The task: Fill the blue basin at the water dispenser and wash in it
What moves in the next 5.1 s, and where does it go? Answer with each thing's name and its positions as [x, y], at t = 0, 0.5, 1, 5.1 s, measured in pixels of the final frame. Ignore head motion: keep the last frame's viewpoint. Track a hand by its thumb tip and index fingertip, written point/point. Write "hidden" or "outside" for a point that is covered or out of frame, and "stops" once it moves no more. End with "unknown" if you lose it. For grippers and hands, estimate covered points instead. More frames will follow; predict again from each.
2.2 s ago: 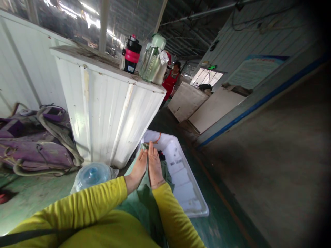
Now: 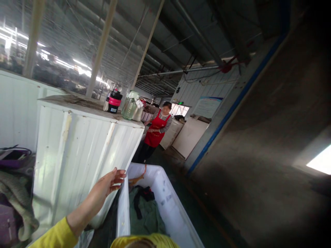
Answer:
left hand: [118, 169]/[125, 172] [127, 174]/[132, 178] unknown

